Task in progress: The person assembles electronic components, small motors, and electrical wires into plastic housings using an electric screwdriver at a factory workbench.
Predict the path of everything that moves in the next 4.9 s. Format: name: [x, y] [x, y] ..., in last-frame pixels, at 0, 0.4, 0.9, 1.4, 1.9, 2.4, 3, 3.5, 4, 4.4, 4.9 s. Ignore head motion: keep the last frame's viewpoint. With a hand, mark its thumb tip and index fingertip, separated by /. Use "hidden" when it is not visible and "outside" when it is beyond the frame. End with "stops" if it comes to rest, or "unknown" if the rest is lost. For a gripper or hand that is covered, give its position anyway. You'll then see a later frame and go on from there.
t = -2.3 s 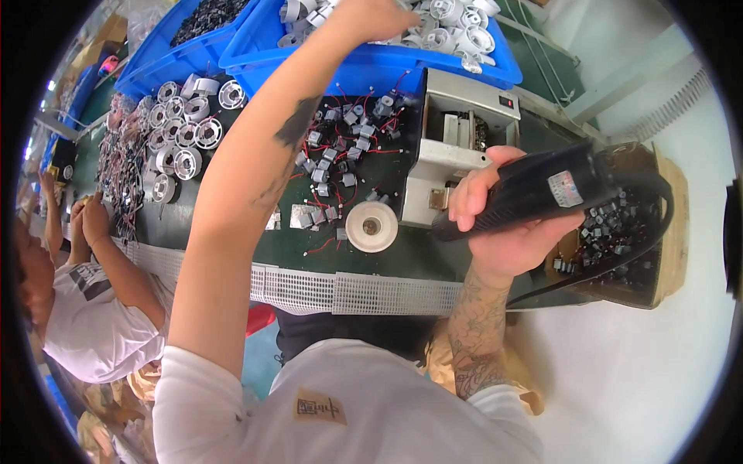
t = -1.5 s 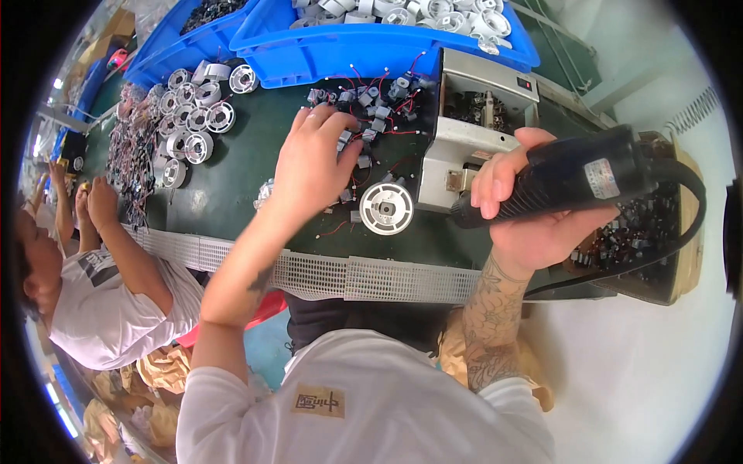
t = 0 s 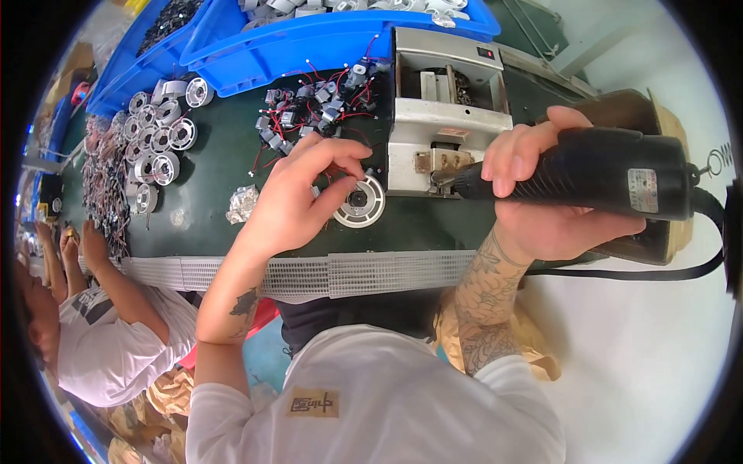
black electric screwdriver: [575, 174] [564, 170] [516, 149] [473, 141] [467, 159] [565, 176] [514, 143] [524, 139] [524, 146] [534, 144] [531, 142]
left hand: [349, 182]/[357, 157] [349, 196]/[350, 175] [365, 194]/[365, 176] [368, 192]/[370, 177] [369, 192]/[371, 177] [347, 206]/[328, 151] [335, 3]/outside outside [367, 218]/[349, 199] [349, 157]/[327, 129] [294, 61]/[297, 60]
right hand: [647, 231]/[553, 98] [641, 228]/[530, 98] [643, 226]/[441, 48] [621, 207]/[390, 47] [600, 193]/[380, 59] [665, 237]/[563, 73] [587, 169]/[458, 99] [597, 168]/[477, 88] [606, 177]/[476, 91] [607, 178]/[484, 88] [606, 177]/[482, 88]

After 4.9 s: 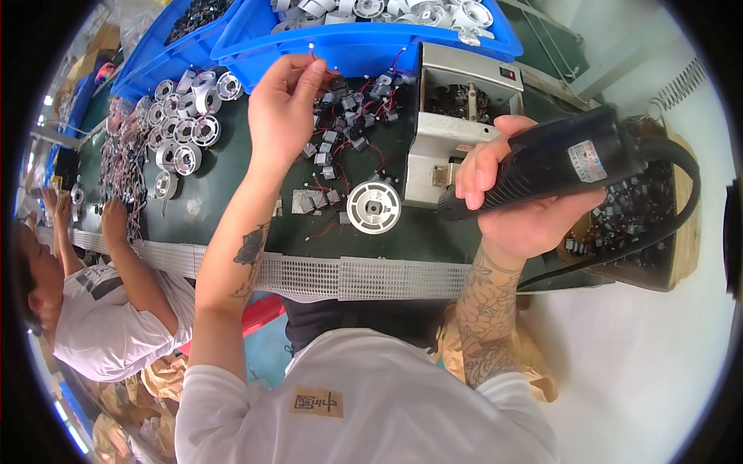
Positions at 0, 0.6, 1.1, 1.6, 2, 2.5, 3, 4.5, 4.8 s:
black electric screwdriver: [543, 162] [550, 163] [564, 171] [579, 189] [566, 195] [499, 152] [498, 155] [546, 175] [541, 177]
round white plastic housing: hidden hidden hidden hidden hidden hidden hidden [397, 75] [374, 200]
small motor with red wires: [338, 85] [369, 193] [374, 203] [371, 204] [377, 206] [382, 206] [382, 207] hidden hidden
left hand: [324, 66]/[326, 65] [360, 172]/[360, 168] [371, 187]/[363, 181] [356, 202]/[345, 195] [376, 201]/[373, 183] [381, 202]/[380, 183] [382, 205]/[381, 184] [398, 104]/[389, 63] [399, 233]/[381, 172]
right hand: [612, 200]/[500, 108] [621, 207]/[514, 106] [637, 218]/[537, 112] [637, 264]/[562, 121] [651, 256]/[526, 121] [640, 244]/[418, 55] [611, 221]/[412, 86] [610, 208]/[503, 121] [613, 220]/[498, 125]

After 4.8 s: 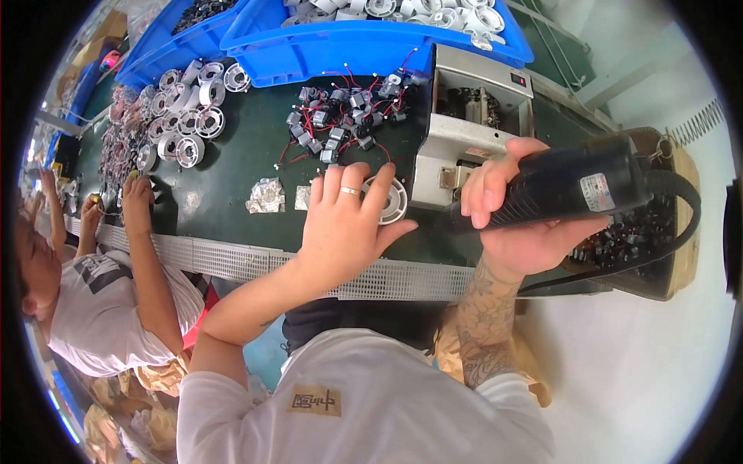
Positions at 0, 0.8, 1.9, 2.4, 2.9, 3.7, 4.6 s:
black electric screwdriver: [551, 186] [556, 181] [572, 198] [514, 167] [494, 163] [542, 188] [549, 189]
small motor with red wires: hidden [378, 174] [382, 204] [389, 205] [388, 204] hidden hidden
left hand: [404, 234]/[390, 172] [370, 145]/[367, 137] [385, 200]/[389, 177] [388, 201]/[393, 177] [390, 202]/[393, 176] outside [392, 229]/[387, 182]
right hand: [618, 231]/[513, 132] [621, 221]/[523, 124] [650, 260]/[553, 127] [646, 265]/[445, 64] [623, 245]/[408, 107] [606, 227]/[496, 145] [615, 237]/[508, 139]

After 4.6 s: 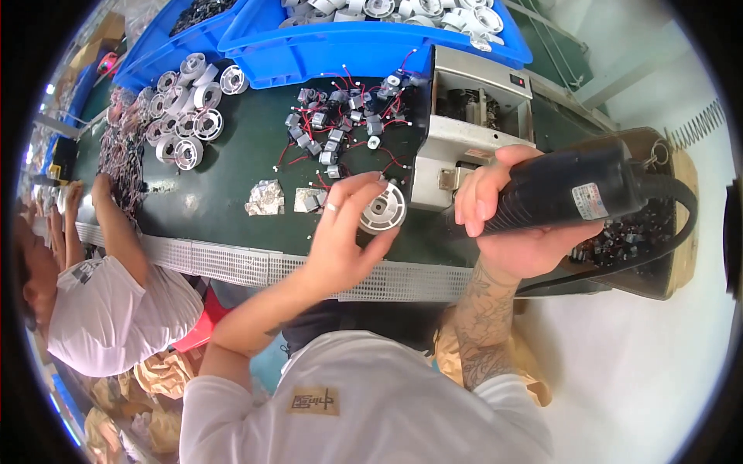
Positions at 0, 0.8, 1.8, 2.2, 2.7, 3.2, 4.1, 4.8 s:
black electric screwdriver: [546, 189] [543, 178] [581, 204] [575, 199] [511, 183] [498, 178] [488, 184] [562, 271]
round white plastic housing: [380, 206] [379, 209] [379, 209] [379, 210] [382, 207] [385, 207] [383, 208] [359, 178]
small motor with red wires: hidden [372, 120] [377, 209] [378, 210] [382, 206] [385, 206] [382, 208] [357, 176]
left hand: [391, 231]/[385, 183] [366, 104]/[364, 98] [368, 198]/[371, 190] [376, 196]/[380, 187] [390, 200]/[393, 181] [390, 200]/[394, 181] [388, 201]/[395, 182] [351, 164]/[351, 152]
right hand: [612, 236]/[505, 140] [605, 208]/[502, 126] [643, 272]/[574, 138] [642, 273]/[561, 129] [647, 289]/[448, 62] [618, 235]/[429, 82] [604, 275]/[401, 126] [568, 409]/[596, 125]

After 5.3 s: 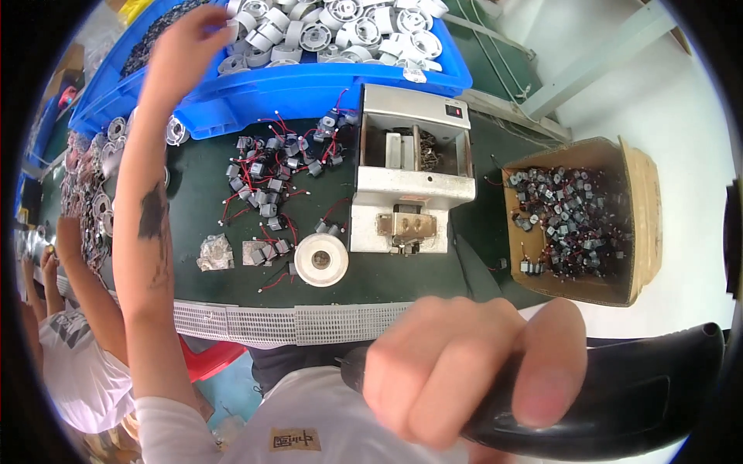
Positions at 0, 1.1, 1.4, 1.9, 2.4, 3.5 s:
black electric screwdriver: [551, 394] [506, 233] [493, 223] [485, 214] [502, 223] [477, 278]
round white plastic housing: hidden [324, 280] [314, 266] [317, 269] [317, 269] [321, 259]
small motor with red wires: hidden hidden hidden [296, 148] [312, 230] [328, 254]
left hand: [230, 29]/[226, 14] [324, 273]/[324, 253] [305, 245]/[297, 240] [301, 147]/[292, 140] [305, 212]/[304, 205] [321, 250]/[326, 228]
right hand: outside/[490, 436] [484, 281]/[480, 155] [468, 262]/[450, 157] [427, 247]/[441, 167] [458, 253]/[472, 164] [448, 303]/[444, 170]

